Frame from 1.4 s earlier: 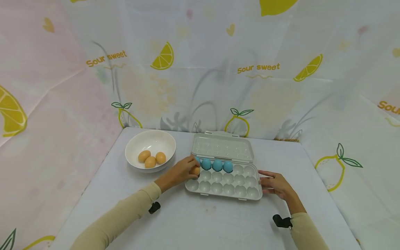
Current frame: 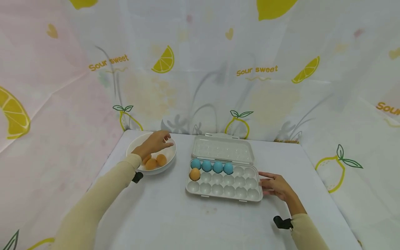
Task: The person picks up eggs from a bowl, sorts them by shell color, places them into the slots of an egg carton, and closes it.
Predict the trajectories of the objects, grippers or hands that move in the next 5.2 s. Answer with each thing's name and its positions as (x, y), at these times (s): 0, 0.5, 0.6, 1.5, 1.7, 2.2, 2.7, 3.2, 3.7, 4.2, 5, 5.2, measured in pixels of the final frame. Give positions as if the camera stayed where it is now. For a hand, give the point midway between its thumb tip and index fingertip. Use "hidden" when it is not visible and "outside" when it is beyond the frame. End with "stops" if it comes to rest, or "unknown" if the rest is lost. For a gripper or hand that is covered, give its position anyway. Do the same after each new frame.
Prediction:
brown egg: (161, 160) (161, 160) (161, 160) (161, 161) (161, 160) (165, 148) (177, 142) (194, 149) (203, 155) (206, 162) (208, 174) (208, 176)
left hand: (168, 142) (163, 155) (162, 155) (162, 158) (163, 157) (166, 148) (177, 144) (196, 152) (203, 156) (206, 163) (208, 177) (208, 180)

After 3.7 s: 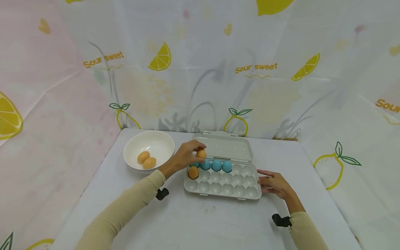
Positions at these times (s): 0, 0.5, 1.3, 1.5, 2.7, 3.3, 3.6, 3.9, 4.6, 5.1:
brown egg: (201, 154) (205, 161) (207, 173) stops
brown egg: (143, 157) (143, 157) (143, 157) (143, 157) hidden (142, 158) (145, 158) (148, 155) (160, 140) (177, 138)
left hand: (202, 156) (204, 162) (207, 176) (207, 179) (172, 142) (142, 156) (143, 156) (144, 155) (159, 140) (175, 137)

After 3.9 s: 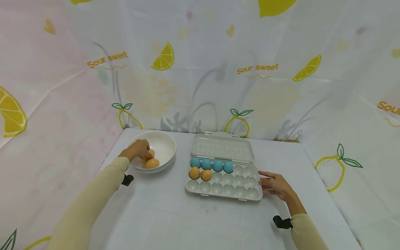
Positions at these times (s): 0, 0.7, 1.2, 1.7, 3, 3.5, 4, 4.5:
brown egg: (149, 154) (162, 140) (179, 138) (196, 150) (217, 168) (219, 173) (217, 176) (217, 176)
left hand: (146, 154) (161, 139) (177, 137) (195, 150) (217, 170) (219, 176) (217, 175) (210, 157)

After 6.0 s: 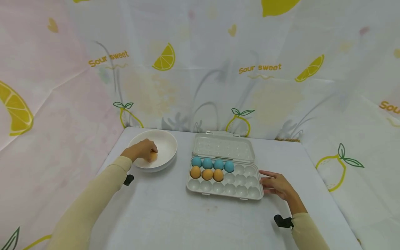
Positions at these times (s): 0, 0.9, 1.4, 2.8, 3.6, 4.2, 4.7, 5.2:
brown egg: (152, 156) (163, 142) (177, 141) (224, 165) (231, 173) (231, 177) stops
left hand: (150, 156) (162, 143) (177, 143) (223, 167) (232, 176) (231, 180) (222, 166) (204, 140)
right hand: (257, 177) (257, 177) (257, 177) (258, 176) (257, 176) (257, 176) (257, 176) (258, 157)

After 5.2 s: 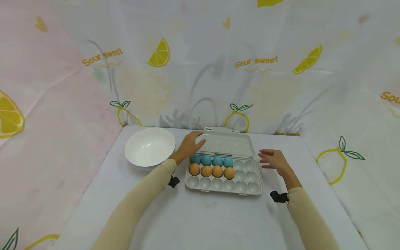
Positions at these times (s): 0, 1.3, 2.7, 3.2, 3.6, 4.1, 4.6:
white plastic egg carton lid: (224, 144) (223, 144) (227, 146) (224, 168) (222, 172) stops
left hand: (201, 137) (190, 134) (197, 132) (204, 163) (207, 181) (207, 187) (206, 185)
right hand: (257, 153) (252, 142) (262, 143) (246, 168) (234, 183) (231, 188) (231, 187)

